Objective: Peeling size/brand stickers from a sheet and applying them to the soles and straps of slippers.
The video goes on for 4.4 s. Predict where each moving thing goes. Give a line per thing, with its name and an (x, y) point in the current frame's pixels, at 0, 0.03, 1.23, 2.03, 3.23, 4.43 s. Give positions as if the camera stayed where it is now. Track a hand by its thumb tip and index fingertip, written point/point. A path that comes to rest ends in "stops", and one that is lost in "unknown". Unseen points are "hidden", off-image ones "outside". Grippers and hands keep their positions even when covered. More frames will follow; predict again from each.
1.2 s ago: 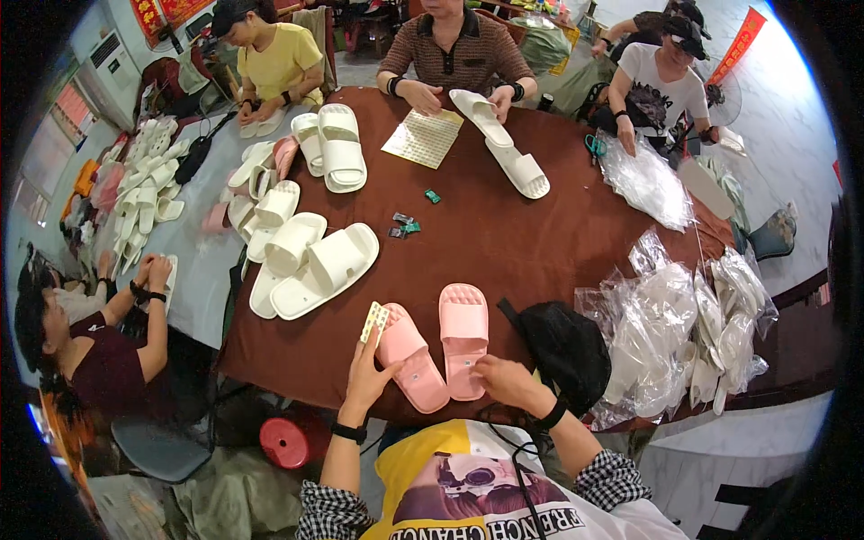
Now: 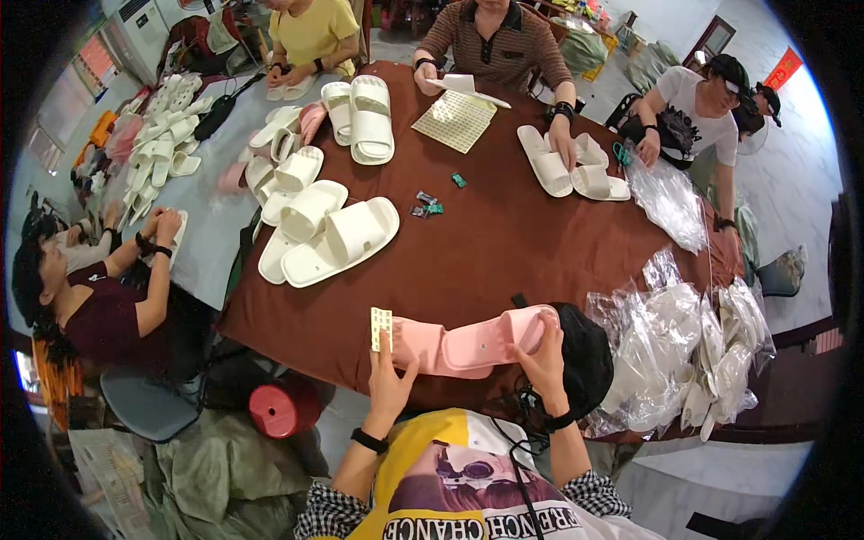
small yellow sticker sheet: (382, 329) (386, 329) (357, 317) (387, 313) (316, 244) (444, 258)
pink slipper: (429, 348) (433, 349) (416, 346) (409, 335) (335, 234) (319, 216)
pink slipper: (499, 339) (504, 340) (463, 354) (421, 380) (315, 271) (300, 249)
left hand: (416, 361)/(382, 330) (420, 363)/(389, 333) (381, 341)/(358, 319) (423, 355)/(390, 316) (326, 288)/(318, 248) (447, 295)/(445, 262)
right hand: (512, 350)/(542, 316) (513, 350)/(543, 317) (481, 360)/(494, 340) (443, 402)/(440, 387) (461, 383)/(453, 372) (561, 225)/(554, 218)

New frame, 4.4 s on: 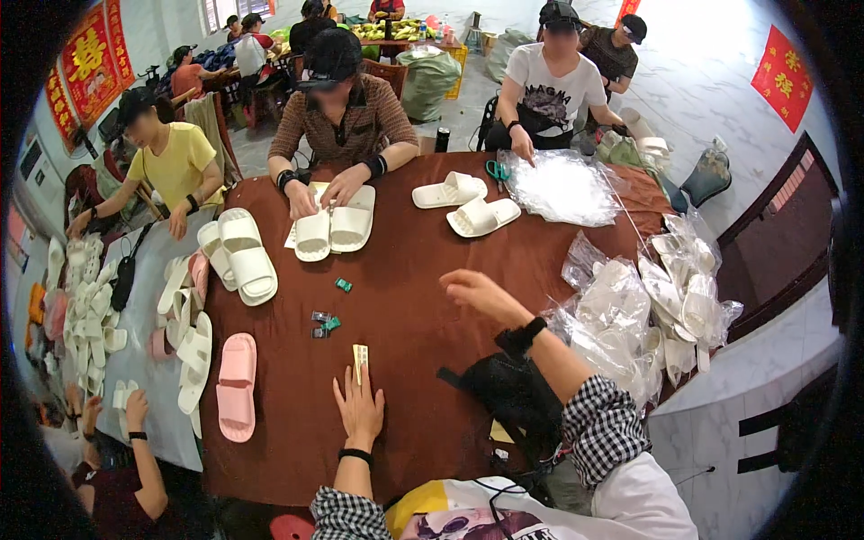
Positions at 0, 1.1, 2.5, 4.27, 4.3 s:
small yellow sticker sheet: (360, 362) (351, 363) (432, 450) (361, 449) (360, 449)
white slipper: (483, 216) (410, 336) (365, 430) stops
white slipper: (450, 192) (377, 302) (377, 378) (370, 401) (366, 401)
left hand: (380, 392)/(362, 366) (368, 387)/(351, 365) (421, 464)/(425, 448) (360, 465)/(353, 447) (360, 465)/(353, 447)
right hand: (449, 288)/(441, 282) (440, 324)/(436, 332) (409, 389)/(402, 383) (428, 410)/(414, 390) (425, 416)/(412, 395)

